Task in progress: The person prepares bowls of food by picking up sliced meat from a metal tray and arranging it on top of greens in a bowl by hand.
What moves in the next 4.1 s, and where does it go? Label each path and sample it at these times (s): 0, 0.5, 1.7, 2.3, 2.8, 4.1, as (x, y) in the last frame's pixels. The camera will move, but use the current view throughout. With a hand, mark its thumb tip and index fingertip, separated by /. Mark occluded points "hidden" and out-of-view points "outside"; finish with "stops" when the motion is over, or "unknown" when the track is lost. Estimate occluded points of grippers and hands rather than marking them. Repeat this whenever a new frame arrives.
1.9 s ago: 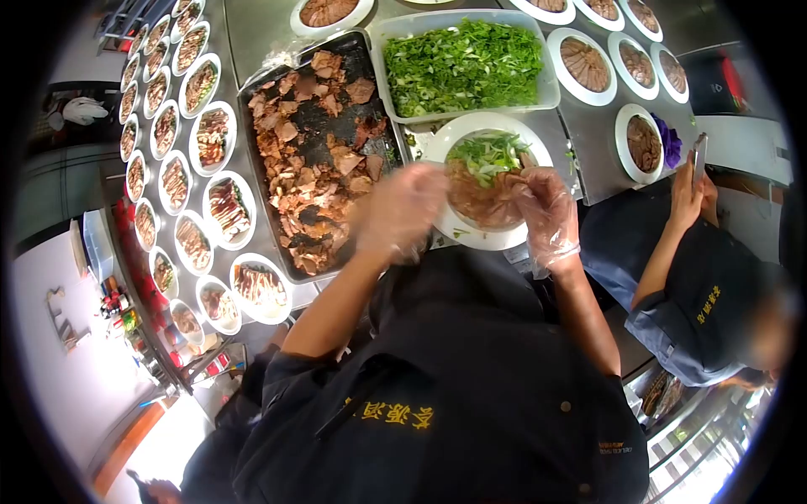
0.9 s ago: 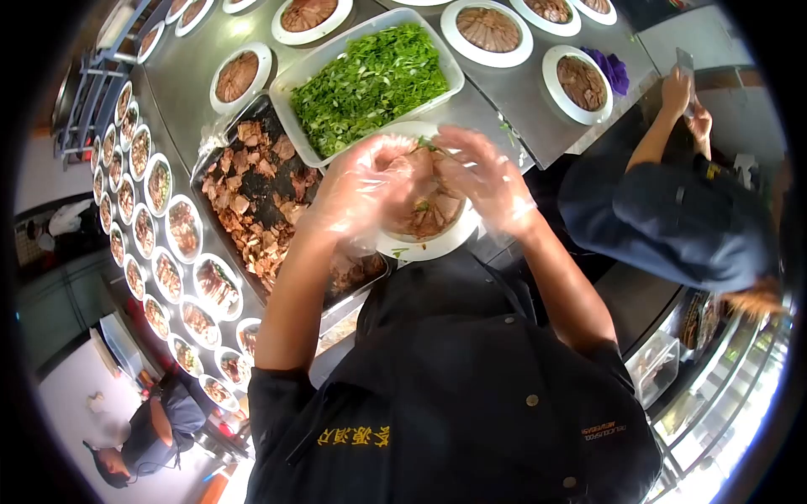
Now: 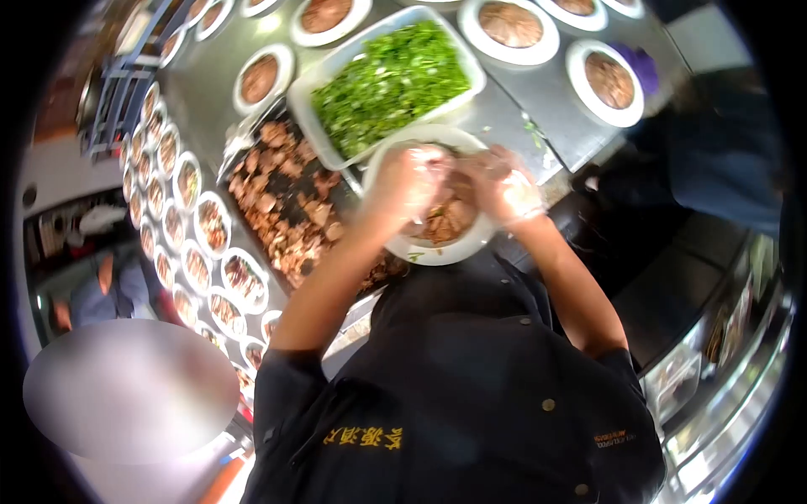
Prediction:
bunch of brown meat slices: hidden hidden (457, 290) (386, 341) (274, 346) (282, 344)
left hand: (452, 166)/(445, 163) (328, 220)/(324, 217) (415, 282)/(456, 250) (365, 340)/(377, 302) (278, 374)/(302, 340) (277, 364)/(264, 314)
right hand: (477, 176)/(463, 167) (530, 181)/(532, 177) (458, 309)/(462, 297) (388, 355)/(382, 343) (307, 361)/(291, 342) (304, 364)/(300, 349)

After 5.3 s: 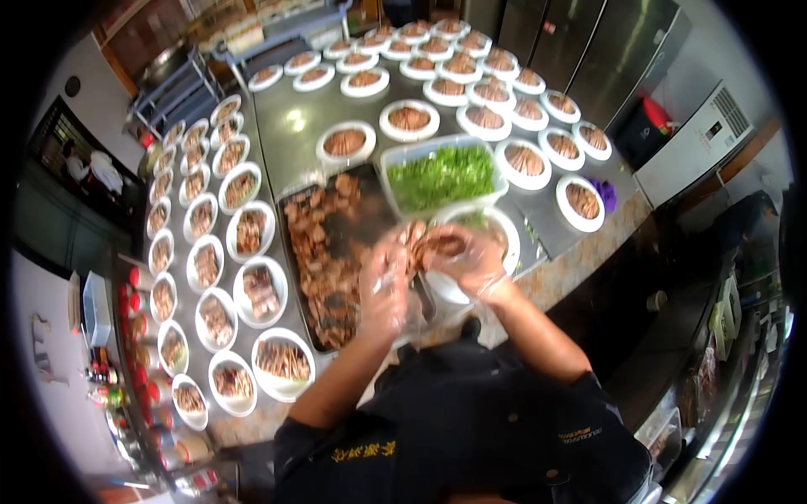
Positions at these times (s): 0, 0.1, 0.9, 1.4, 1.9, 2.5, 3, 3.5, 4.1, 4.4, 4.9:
bunch of brown meat slices: (422, 246) (427, 242) (437, 229) (456, 234) (464, 232) (473, 241) (473, 241) (464, 238) (454, 237) (470, 243) (445, 225)
left hand: (399, 251)/(402, 231) (408, 247)/(410, 227) (452, 255)/(426, 213) (473, 260)/(446, 216) (478, 251)/(461, 224) (481, 245)/(461, 221) (493, 250)/(479, 221) (483, 252)/(470, 218) (460, 239)/(441, 229) (476, 239)/(464, 232) (470, 209)/(460, 209)
right hand: (423, 261)/(423, 240) (425, 263)/(422, 246) (455, 245)/(480, 218) (474, 254)/(489, 244) (494, 253)/(501, 242) (517, 254)/(527, 249) (508, 248)/(525, 226) (500, 251)/(506, 237) (487, 246)/(487, 240) (491, 244)/(489, 241) (502, 207)/(495, 209)

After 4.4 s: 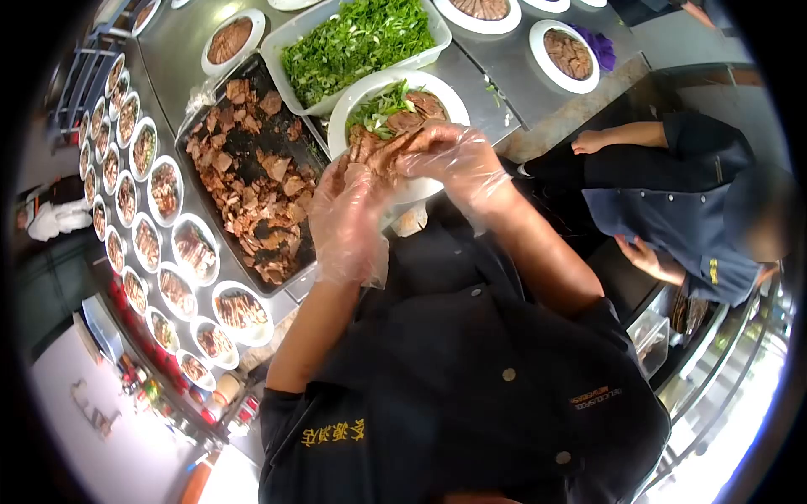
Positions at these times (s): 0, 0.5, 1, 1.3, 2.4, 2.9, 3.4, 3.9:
bunch of brown meat slices: (381, 151) (345, 124) (357, 99) (367, 98) (381, 105) (395, 98) (407, 106) (407, 106)
left hand: (366, 172)/(355, 148) (367, 102)/(357, 100) (376, 79)/(360, 87) (393, 85)/(367, 88) (363, 124)/(368, 71) (368, 98)/(372, 86) (488, 239)/(503, 221) (511, 284)/(507, 287)
right hand: (401, 164)/(401, 156) (432, 79)/(421, 84) (407, 74)/(386, 74) (430, 95)/(416, 93) (366, 107)/(375, 103) (387, 98)/(401, 103) (494, 225)/(503, 223) (534, 307)/(526, 315)

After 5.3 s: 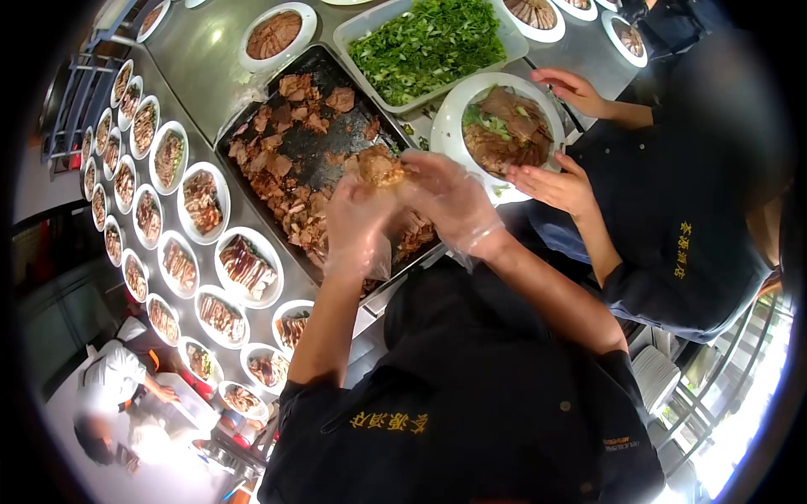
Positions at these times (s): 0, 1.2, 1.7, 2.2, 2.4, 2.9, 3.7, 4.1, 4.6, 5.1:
bunch of golden-brown meat slices: (380, 168) (412, 142) (430, 134) (465, 144) (472, 148) (479, 155) (464, 151) (470, 172) (478, 115) (474, 118)
left hand: (393, 193)/(370, 173) (410, 160)/(394, 122) (414, 155)/(395, 116) (438, 167)/(431, 132) (437, 156)/(435, 119) (445, 179)/(430, 141) (444, 168)/(430, 147) (463, 178)/(455, 135) (457, 124)/(469, 112) (467, 140)/(468, 113)
right hand: (402, 189)/(405, 165) (412, 159)/(432, 141) (440, 157)/(458, 141) (465, 162)/(472, 146) (475, 173)/(482, 152) (477, 180)/(483, 149) (467, 175)/(472, 149) (481, 186)/(487, 155) (492, 107)/(489, 102) (484, 113)/(481, 107)

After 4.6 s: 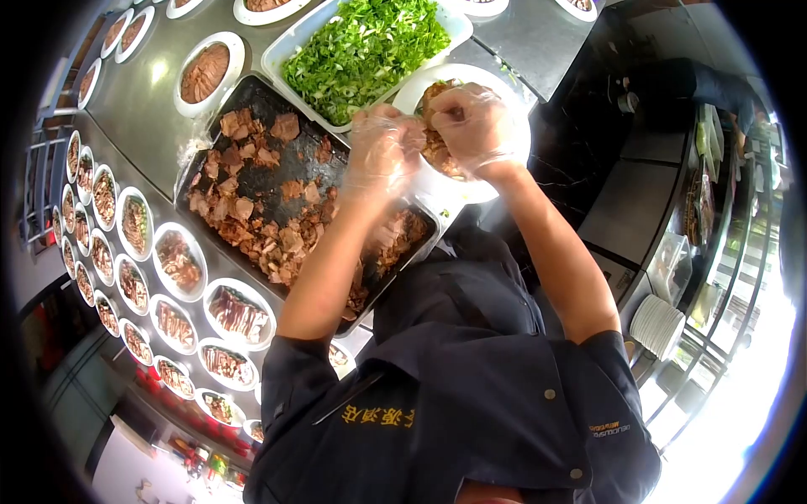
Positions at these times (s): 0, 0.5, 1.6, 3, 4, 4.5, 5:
bunch of golden-brown meat slices: (429, 123) (425, 128) (444, 117) (443, 125) hidden hidden hidden
small stack of meat slices: hidden hidden hidden (297, 135) (448, 121) (506, 142) (516, 135)
left hand: (408, 136)/(418, 120) (422, 152)/(417, 125) (423, 123)/(432, 86) (293, 149)/(294, 132) (444, 153)/(433, 127) (463, 152)/(466, 144) (477, 137)/(475, 109)
right hand: (442, 112)/(438, 108) (434, 121)/(430, 114) (468, 109)/(452, 92) (542, 129)/(537, 124) (478, 154)/(492, 128) (517, 169)/(521, 152) (546, 149)/(557, 136)

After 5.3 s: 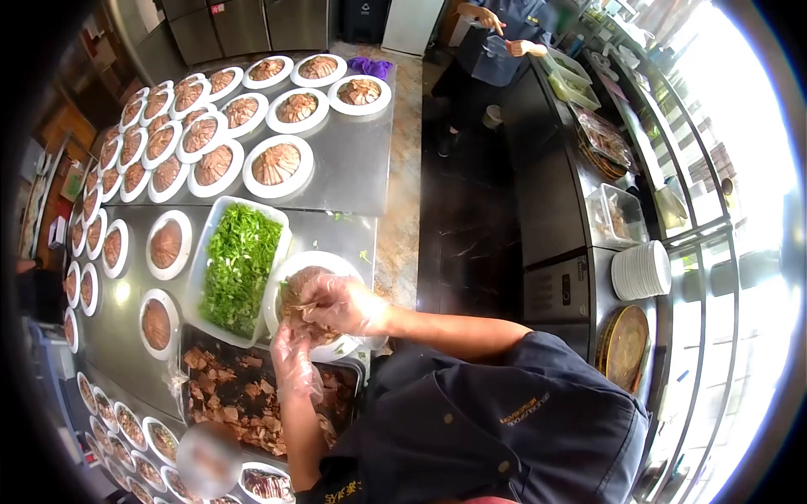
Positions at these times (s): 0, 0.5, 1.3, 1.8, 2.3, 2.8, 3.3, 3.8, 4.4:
small stack of meat slices: (303, 310) (303, 289) (307, 303) (311, 287) (310, 308) (326, 318) (301, 335) (299, 329) (294, 344)
left hand: (307, 335)/(296, 311) (288, 346)/(291, 343) (309, 320)/(304, 312) (297, 324)/(297, 324) (303, 330)/(301, 325) (302, 356)/(280, 328) (305, 350)/(289, 322) (314, 352)/(292, 330) (304, 365)/(284, 344)
right hand: (309, 313)/(308, 302) (303, 294)/(300, 287) (312, 319)/(297, 302) (320, 291)/(308, 286) (315, 320)/(304, 302) (324, 331)/(314, 320) (315, 339)/(309, 335) (316, 340)/(305, 334) (309, 353)/(300, 355)

